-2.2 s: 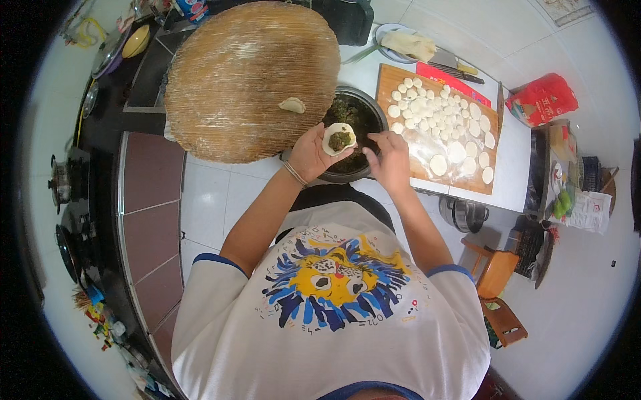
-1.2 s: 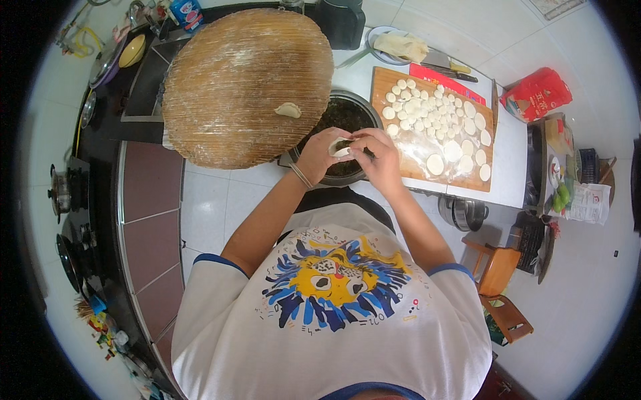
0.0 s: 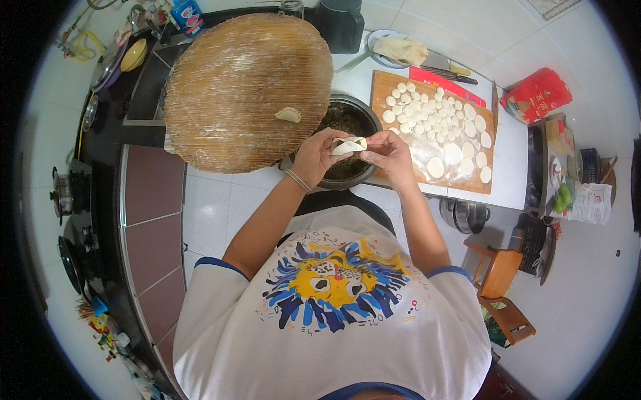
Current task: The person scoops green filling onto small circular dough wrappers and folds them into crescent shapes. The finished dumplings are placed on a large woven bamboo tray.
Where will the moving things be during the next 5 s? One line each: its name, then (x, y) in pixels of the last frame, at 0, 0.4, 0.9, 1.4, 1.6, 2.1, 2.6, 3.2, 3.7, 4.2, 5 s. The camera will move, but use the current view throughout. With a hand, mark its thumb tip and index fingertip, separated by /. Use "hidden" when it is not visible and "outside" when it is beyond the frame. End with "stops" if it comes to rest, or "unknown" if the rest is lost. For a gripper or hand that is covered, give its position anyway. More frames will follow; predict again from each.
left hand: (328, 131)/(345, 135) (331, 132)/(347, 137) (340, 140)/(350, 142) (348, 156)/(351, 144) (350, 158)/(350, 144) (349, 160)/(352, 147) (333, 133)/(357, 135) (353, 158)/(357, 141) (352, 160)/(357, 146) (350, 152)/(362, 153) (346, 149)/(357, 149)
right hand: (364, 153)/(372, 141) (365, 151)/(369, 146) (363, 152)/(367, 151) (362, 155)/(364, 150) (363, 155)/(365, 150) (361, 154)/(363, 150) (361, 150)/(363, 149) (358, 153)/(362, 151) (355, 156)/(356, 150) (356, 151)/(357, 146) (353, 147)/(355, 144)

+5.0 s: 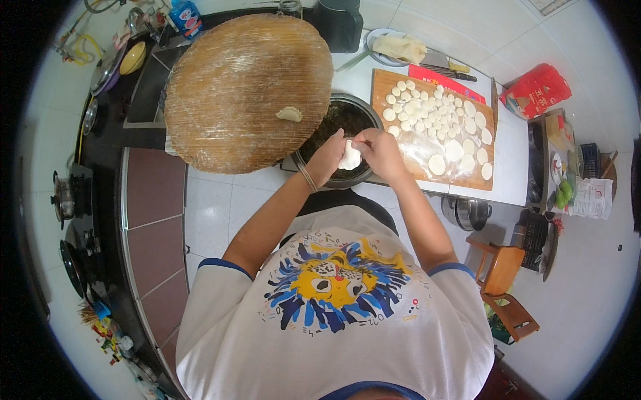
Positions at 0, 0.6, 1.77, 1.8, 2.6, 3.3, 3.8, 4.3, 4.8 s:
dumpling with green filling: (350, 156) (352, 155) (349, 136) (349, 136) (348, 139) (352, 142) (350, 146) (350, 148) (351, 152)
left hand: (349, 147)/(359, 147) (353, 152)/(357, 151) (323, 121)/(350, 120) (323, 122)/(349, 121) (335, 129)/(354, 128) (360, 148)/(357, 133) (357, 149)/(360, 138) (358, 147)/(359, 136) (351, 145)/(359, 138)

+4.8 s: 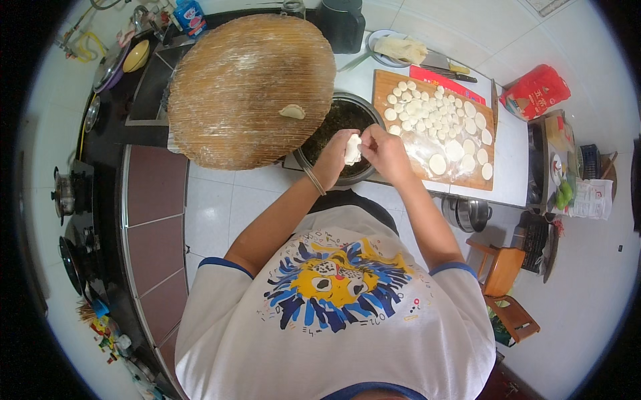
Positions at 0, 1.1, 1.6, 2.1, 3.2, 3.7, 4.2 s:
dumpling with green filling: (353, 149) (353, 154) (349, 153) (348, 156) (295, 113) stops
crescent-shaped dumpling: (292, 112) (292, 112) (292, 112) (292, 112) (295, 96) (300, 98) (300, 98)
left hand: (353, 142)/(361, 136) (345, 126)/(369, 144) (343, 125)/(362, 145) (339, 124)/(365, 145) (291, 122)/(287, 111) (354, 145)/(356, 136) (400, 160)/(400, 152)
right hand: (364, 146)/(367, 142) (366, 149)/(366, 144) (366, 145)/(363, 139) (359, 144)/(356, 139) (308, 98)/(303, 85) (422, 145)/(426, 144) (436, 164)/(440, 162)

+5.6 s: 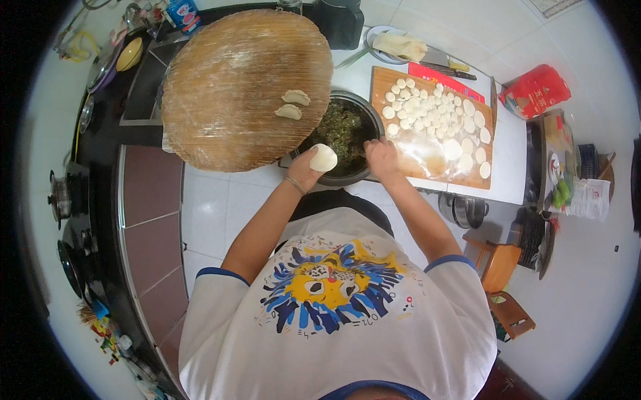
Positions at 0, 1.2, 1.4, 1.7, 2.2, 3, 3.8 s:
round dough wrapper: (322, 158) (320, 158) (328, 156) (342, 150) (344, 150) (343, 149) (337, 145)
metal spoon: hidden (363, 149) (367, 135) (361, 142) (366, 153) (366, 156) (364, 150)
left hand: (316, 148)/(323, 146) (312, 147)/(321, 146) (314, 142)/(330, 142) (322, 130)/(348, 134) (329, 130)/(350, 132) (327, 127)/(353, 133) (328, 130)/(345, 132)
right hand: (369, 153)/(370, 150) (378, 149)/(377, 148) (381, 142)/(380, 141) (380, 155)/(378, 150) (383, 165)/(381, 158) (383, 163)/(380, 155) (377, 160)/(377, 155)

